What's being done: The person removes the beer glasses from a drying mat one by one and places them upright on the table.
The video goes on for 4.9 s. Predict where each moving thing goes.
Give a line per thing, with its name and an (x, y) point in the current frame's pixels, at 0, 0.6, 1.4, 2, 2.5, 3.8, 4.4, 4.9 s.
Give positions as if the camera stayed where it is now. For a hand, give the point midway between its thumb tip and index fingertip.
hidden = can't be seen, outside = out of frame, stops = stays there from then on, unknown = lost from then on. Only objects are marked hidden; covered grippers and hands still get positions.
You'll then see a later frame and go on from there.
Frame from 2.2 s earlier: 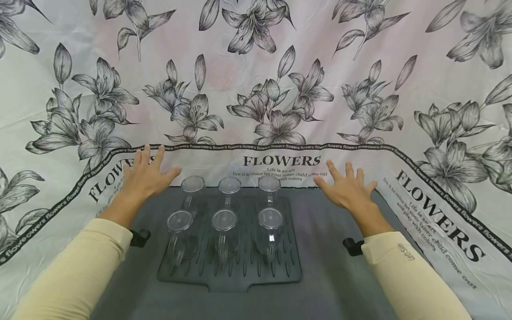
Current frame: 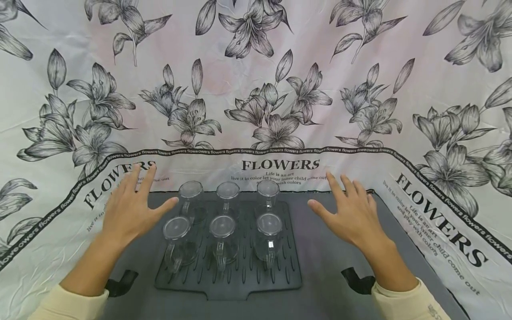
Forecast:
left hand: (169, 181) (169, 204) (165, 235) (173, 254) (177, 265) (180, 268) stops
right hand: (323, 185) (320, 196) (314, 208) (306, 218) (300, 223) (277, 247) (270, 251) (268, 251)

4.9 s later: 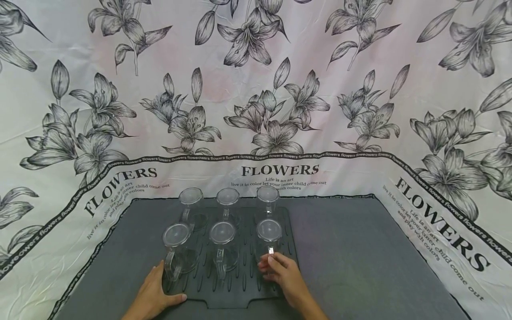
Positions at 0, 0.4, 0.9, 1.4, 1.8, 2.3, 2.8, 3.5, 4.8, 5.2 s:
clear beer glass with handle: (269, 244) (275, 241) (284, 228) (287, 223) (288, 230) (300, 228) (304, 228) (301, 231) (292, 231) (295, 229)
left hand: (179, 276) (179, 276) (179, 275) (179, 276) (178, 277) (169, 280) (157, 257) (225, 224) (262, 229) (269, 232)
right hand: (268, 257) (276, 255) (289, 246) (297, 245) (297, 251) (296, 255) (297, 261) (293, 267) (324, 244) (320, 245)

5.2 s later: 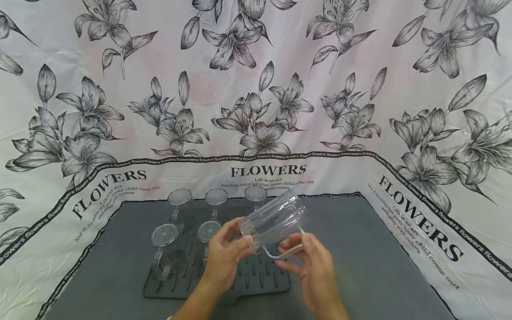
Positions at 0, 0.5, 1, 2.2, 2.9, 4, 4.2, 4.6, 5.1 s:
clear beer glass with handle: (274, 222) (278, 224) (282, 222) (300, 196) (300, 194) (301, 200) (299, 203) stops
left hand: (253, 228) (260, 236) (262, 237) (189, 226) (151, 239) (162, 270) (167, 273) stops
right hand: (299, 238) (301, 237) (300, 242) (308, 212) (307, 209) (306, 211) (305, 213) stops

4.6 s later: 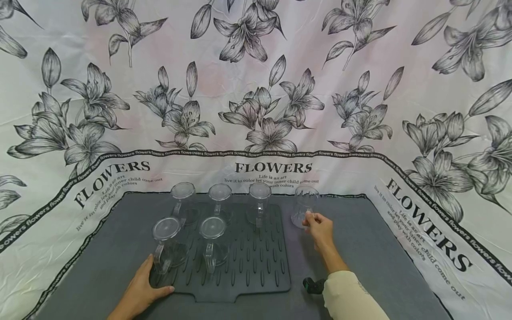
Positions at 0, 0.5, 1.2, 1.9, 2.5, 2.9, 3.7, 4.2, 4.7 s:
right hand: (310, 215) (310, 216) (321, 206) (323, 203) (304, 221) (280, 231) (244, 243) (229, 248) (219, 251)

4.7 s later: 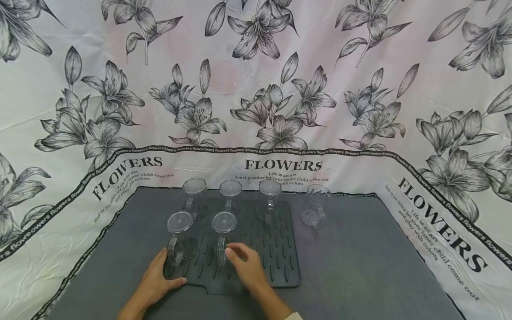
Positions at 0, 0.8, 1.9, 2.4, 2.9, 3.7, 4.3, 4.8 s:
clear beer glass with handle: (226, 236) (226, 236) (235, 234) (255, 226) (272, 221) (290, 213) (295, 214) (291, 217)
left hand: (181, 262) (181, 261) (181, 261) (181, 261) (181, 261) (181, 262) (174, 259) (170, 220)
right hand: (231, 246) (221, 249) (229, 254) (252, 249) (274, 246) (291, 236) (289, 240) (285, 245)

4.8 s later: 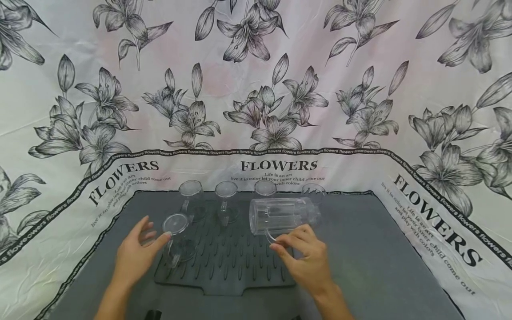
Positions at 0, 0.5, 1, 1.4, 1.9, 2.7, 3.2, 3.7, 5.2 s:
clear beer glass with handle: (282, 216) (279, 217) (275, 220) (272, 222) (269, 224) (267, 221) (270, 224) (271, 225) (338, 192)
left hand: (163, 222) (207, 208) (246, 208) (251, 214) (248, 217) (249, 223) (255, 232) (258, 234) (156, 227)
right hand: (276, 244) (273, 249) (268, 253) (266, 255) (288, 241) (290, 236) (292, 237) (291, 244) (347, 214)

